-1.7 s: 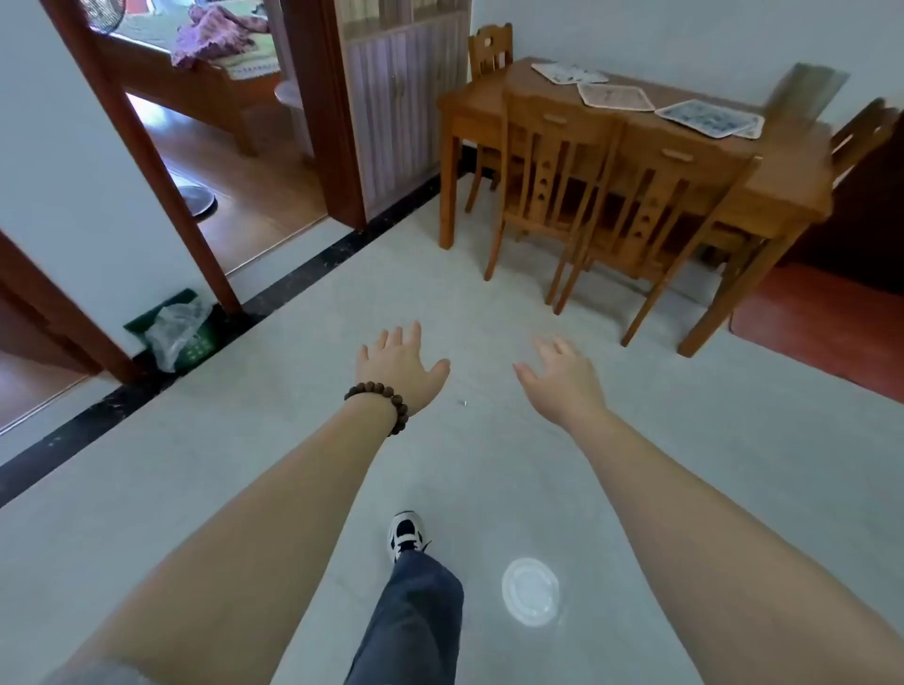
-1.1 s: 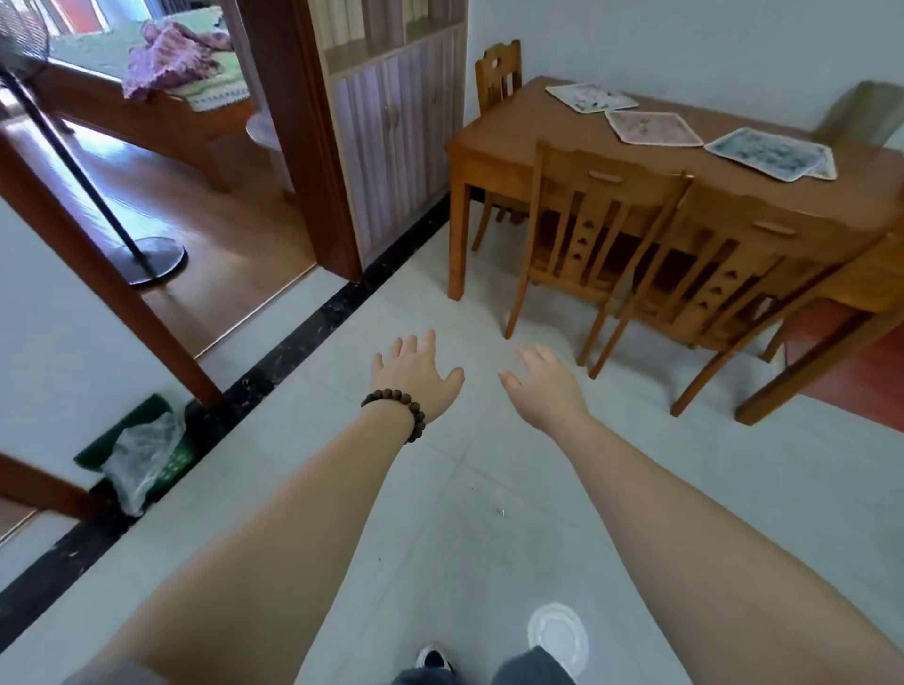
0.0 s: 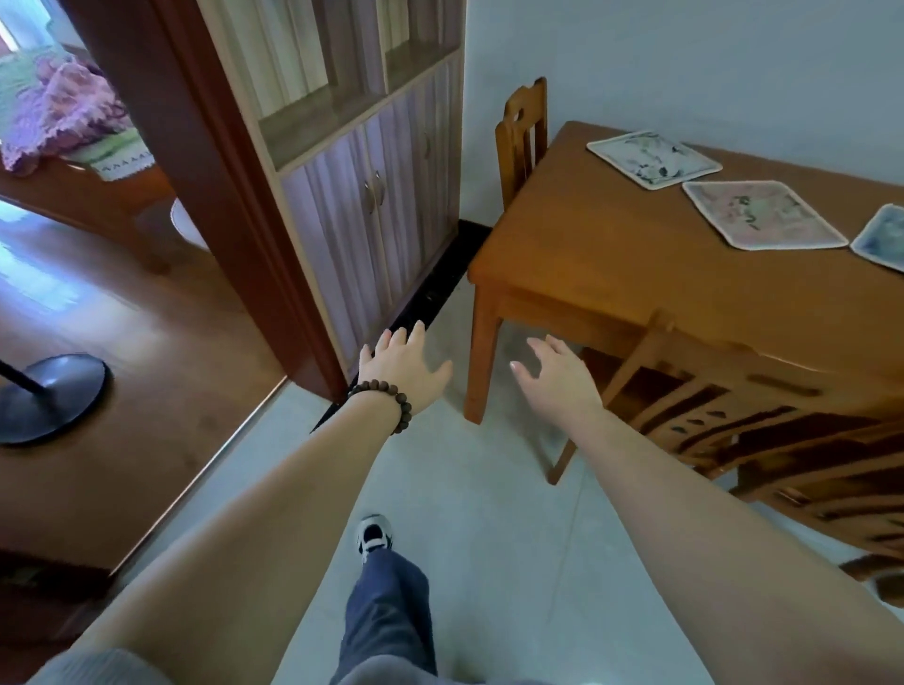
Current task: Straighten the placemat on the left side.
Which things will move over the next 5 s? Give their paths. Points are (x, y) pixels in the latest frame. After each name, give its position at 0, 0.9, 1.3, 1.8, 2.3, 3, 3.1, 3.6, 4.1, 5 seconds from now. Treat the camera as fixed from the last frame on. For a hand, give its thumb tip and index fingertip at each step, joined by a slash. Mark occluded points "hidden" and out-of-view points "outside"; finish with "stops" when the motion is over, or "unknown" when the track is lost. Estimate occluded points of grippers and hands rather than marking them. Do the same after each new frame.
white floral placemat with 'Beautiful' lettering: (653, 158) (653, 158) (653, 158) (653, 158) (653, 158) (650, 159) (650, 160) (651, 161) (635, 167) (616, 169)
left hand: (448, 355)/(420, 317) (447, 162)/(444, 143) (526, 110)/(528, 91) (579, 107)/(591, 95) (595, 117)/(611, 109) (604, 160)/(621, 150) (605, 160)/(622, 150) (604, 156)/(617, 157) (586, 155)/(602, 155) (564, 155)/(604, 142)
right hand: (511, 359)/(529, 337) (490, 174)/(511, 172) (553, 139)/(572, 141) (605, 133)/(626, 138) (622, 135)/(645, 140) (614, 170)/(651, 167) (615, 170)/(652, 167) (631, 176)/(642, 171) (595, 168)/(608, 170) (574, 160)/(607, 175)

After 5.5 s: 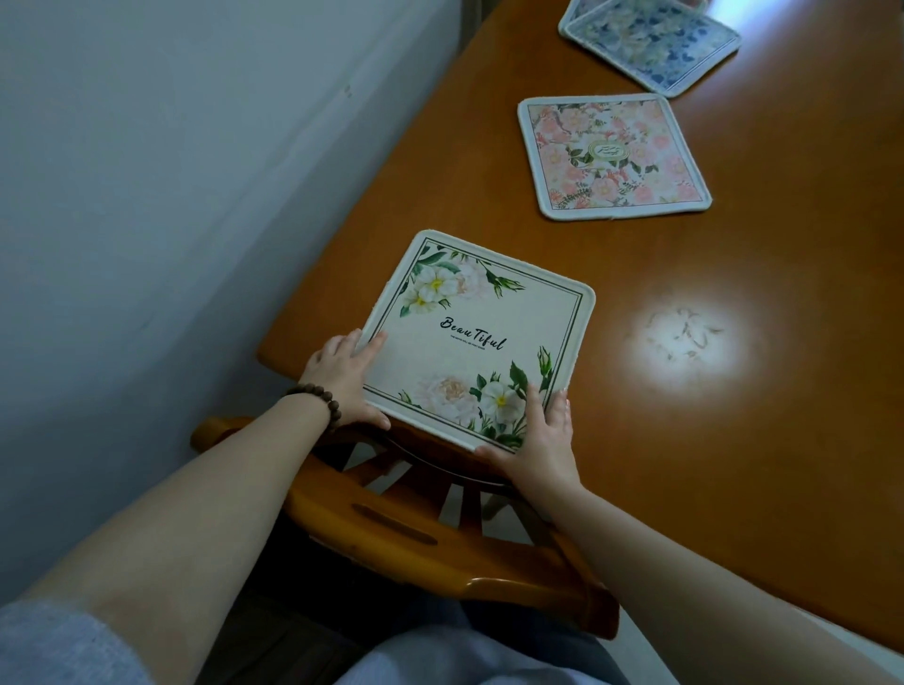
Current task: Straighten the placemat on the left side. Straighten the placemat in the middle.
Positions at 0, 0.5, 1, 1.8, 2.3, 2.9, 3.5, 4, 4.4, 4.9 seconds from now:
white floral placemat with 'Beautiful' lettering: (473, 336) (473, 335) (475, 337) (500, 328) stops
left hand: (392, 424)/(379, 327) (395, 425)/(383, 321) (396, 426)/(384, 325) (508, 369)/(484, 318) (655, 396)/(637, 339) outside outside outside outside/(858, 206) (864, 212)/(812, 216)
right hand: (476, 442)/(535, 375) (481, 455)/(542, 375) (476, 456)/(544, 379) (565, 414)/(621, 370) (725, 448)/(775, 423) outside outside outside outside (863, 182)/(830, 155)

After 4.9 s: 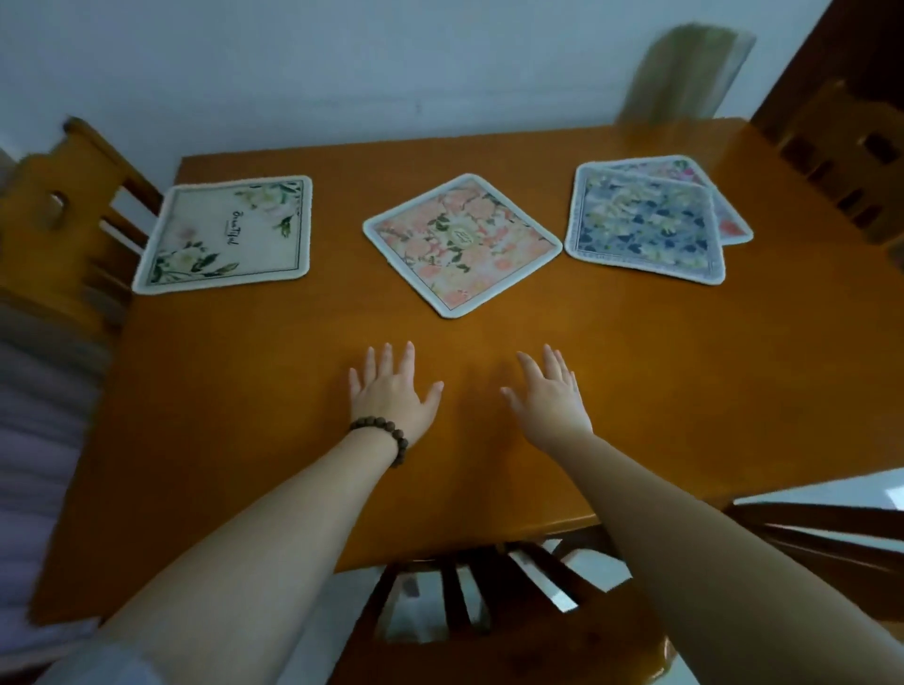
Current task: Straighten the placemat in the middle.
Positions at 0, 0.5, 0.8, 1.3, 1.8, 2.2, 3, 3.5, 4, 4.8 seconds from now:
pale pink rose placemat: (462, 239) (462, 239) (462, 239) (462, 237) (453, 263) (465, 291) (458, 309) (461, 370) (459, 381) (409, 369)
left hand: (440, 376)/(407, 338) (456, 352)/(419, 316) (458, 333)/(427, 287) (454, 327)/(426, 289) (453, 343)/(426, 297) (454, 375)/(425, 317) (451, 391)/(405, 331) (458, 480)/(407, 418) (472, 509)/(420, 444) (380, 412)/(339, 359)
right hand: (504, 382)/(523, 347) (486, 342)/(497, 310) (449, 324)/(468, 281) (441, 313)/(441, 291) (484, 336)/(469, 326) (534, 352)/(535, 328) (488, 385)/(520, 320) (506, 465)/(522, 395) (513, 465)/(518, 400) (447, 426)/(491, 377)

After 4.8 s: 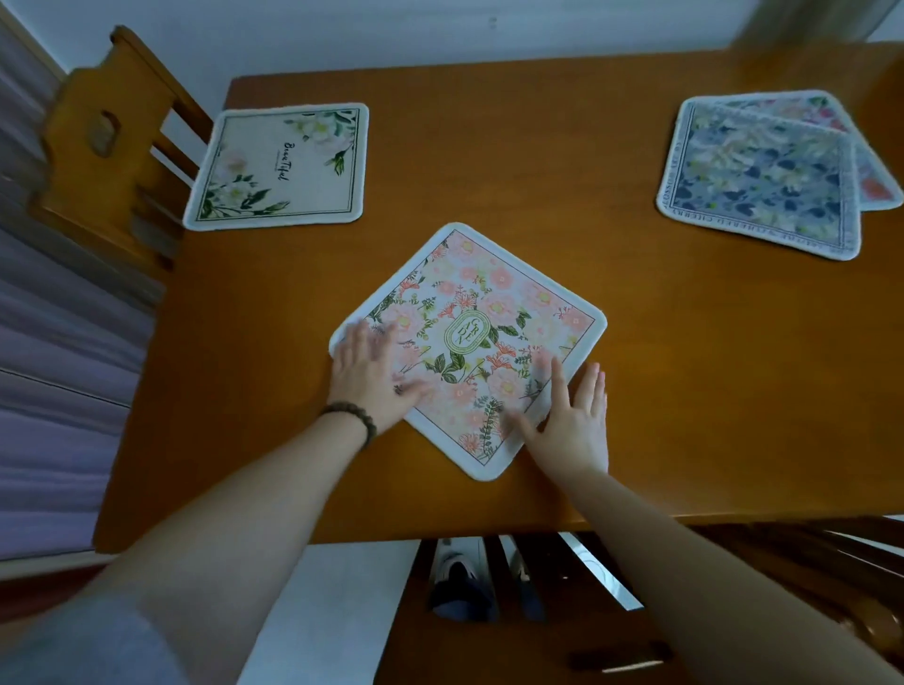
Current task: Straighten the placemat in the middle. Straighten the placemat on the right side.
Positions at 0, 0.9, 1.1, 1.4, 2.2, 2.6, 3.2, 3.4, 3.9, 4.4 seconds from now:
pale pink rose placemat: (468, 335) (523, 350) (524, 352) (525, 352) (528, 399) (522, 398) stops
left hand: (434, 380)/(392, 318) (465, 457)/(428, 397) (476, 468)/(411, 395) (509, 471)/(444, 379) (490, 532)/(437, 432) (488, 530)/(434, 431) (512, 499)/(451, 425) (536, 463)/(492, 404) (708, 461)/(667, 387) (884, 468)/(818, 395)
right hand: (507, 404)/(561, 354) (580, 365)/(608, 318) (591, 411)/(638, 342) (585, 460)/(623, 369) (609, 522)/(642, 418) (599, 522)/(633, 418) (609, 476)/(654, 408) (636, 457)/(674, 406) (866, 477)/(898, 441) outside

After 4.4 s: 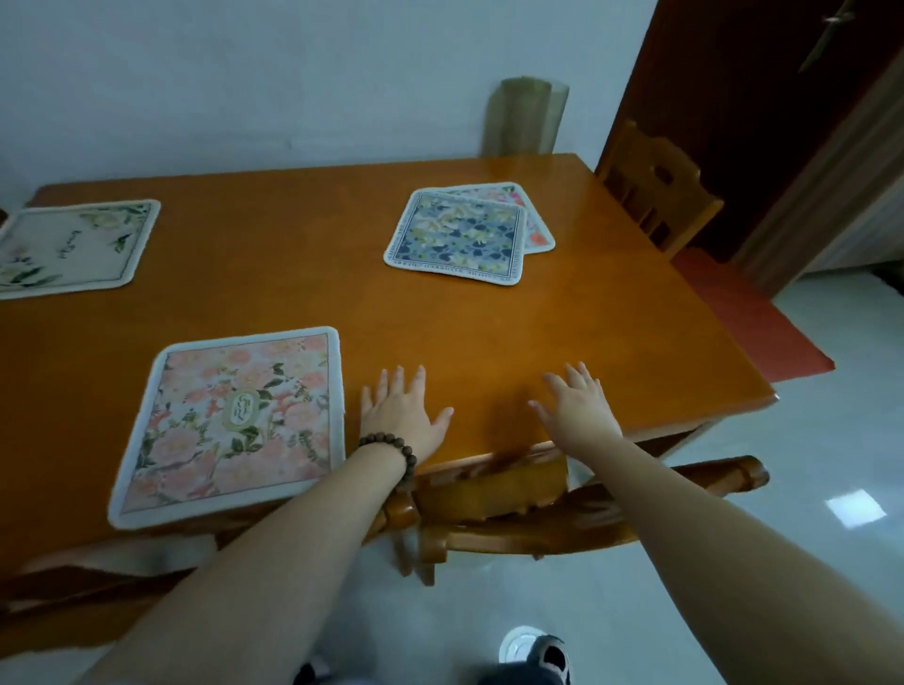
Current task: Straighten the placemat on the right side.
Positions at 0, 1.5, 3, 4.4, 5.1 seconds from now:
blue floral placemat with lettered border: (459, 234) (464, 230) (486, 279) (511, 344) (503, 330)
left hand: (451, 402)/(419, 361) (524, 282)/(492, 252) (460, 325)/(465, 324) (506, 412)/(441, 370) (510, 372)/(440, 353)
right hand: (532, 394)/(547, 368) (535, 273)/(525, 244) (520, 319)/(512, 311) (544, 372)/(565, 337) (546, 324)/(557, 294)

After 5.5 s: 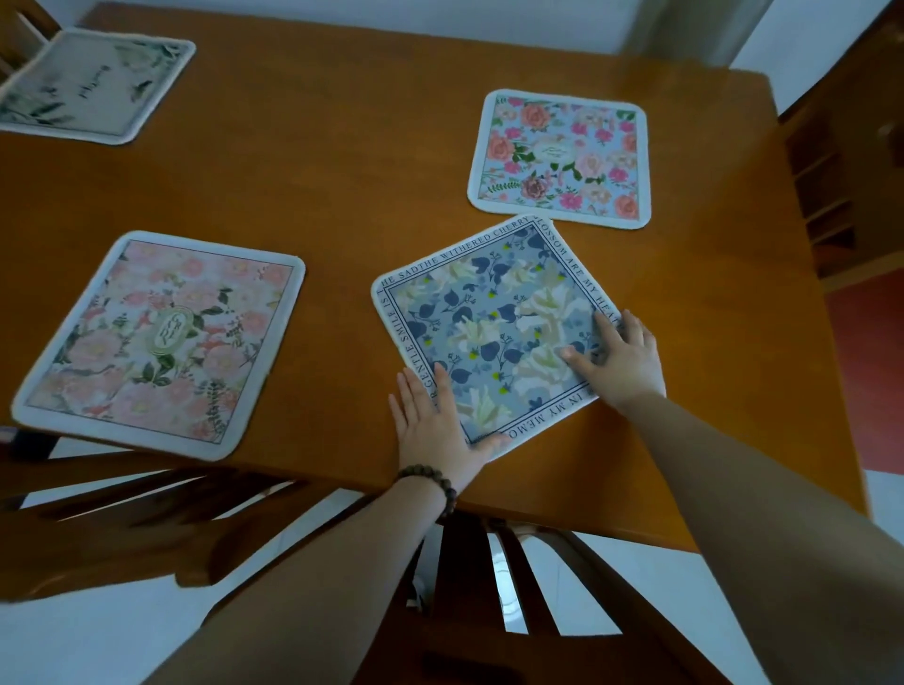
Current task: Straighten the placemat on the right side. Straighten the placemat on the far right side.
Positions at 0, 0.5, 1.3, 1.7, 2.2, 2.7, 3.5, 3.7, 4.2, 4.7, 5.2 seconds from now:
blue floral placemat with lettered border: (499, 328) (491, 342) (505, 378) (505, 380) (492, 378) stops
left hand: (513, 431)/(435, 361) (446, 384)/(410, 308) (434, 503)/(415, 402) (431, 505)/(376, 403) (425, 508)/(376, 410) (449, 474)/(407, 397) (777, 472)/(746, 397) (887, 462)/(839, 391) outside outside/(902, 163) (816, 129)/(754, 120)
right hand: (561, 346)/(603, 310) (499, 448)/(564, 403) (520, 508)/(587, 430) (532, 514)/(632, 446) (534, 521)/(627, 453) (580, 487)/(651, 448) (883, 511)/(897, 483) outside outside outside (895, 62)/(870, 47)

